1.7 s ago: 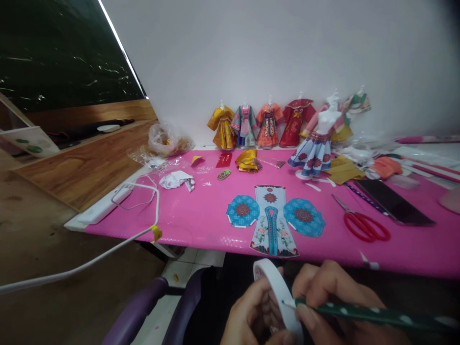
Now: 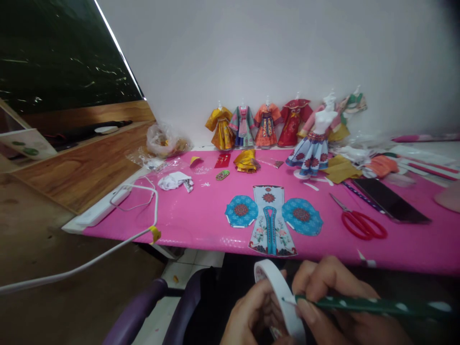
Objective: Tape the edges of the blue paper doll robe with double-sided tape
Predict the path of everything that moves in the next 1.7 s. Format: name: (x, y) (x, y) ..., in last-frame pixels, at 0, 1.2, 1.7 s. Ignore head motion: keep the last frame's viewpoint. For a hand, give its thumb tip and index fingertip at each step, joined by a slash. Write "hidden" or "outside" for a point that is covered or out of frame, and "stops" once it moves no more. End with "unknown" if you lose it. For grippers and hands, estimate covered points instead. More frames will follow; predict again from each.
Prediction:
green polka-dot craft pen knife: (369, 306) (416, 230) (331, 206)
right hand: (302, 291)/(314, 313) (358, 204)/(342, 197) (321, 199)/(320, 197)

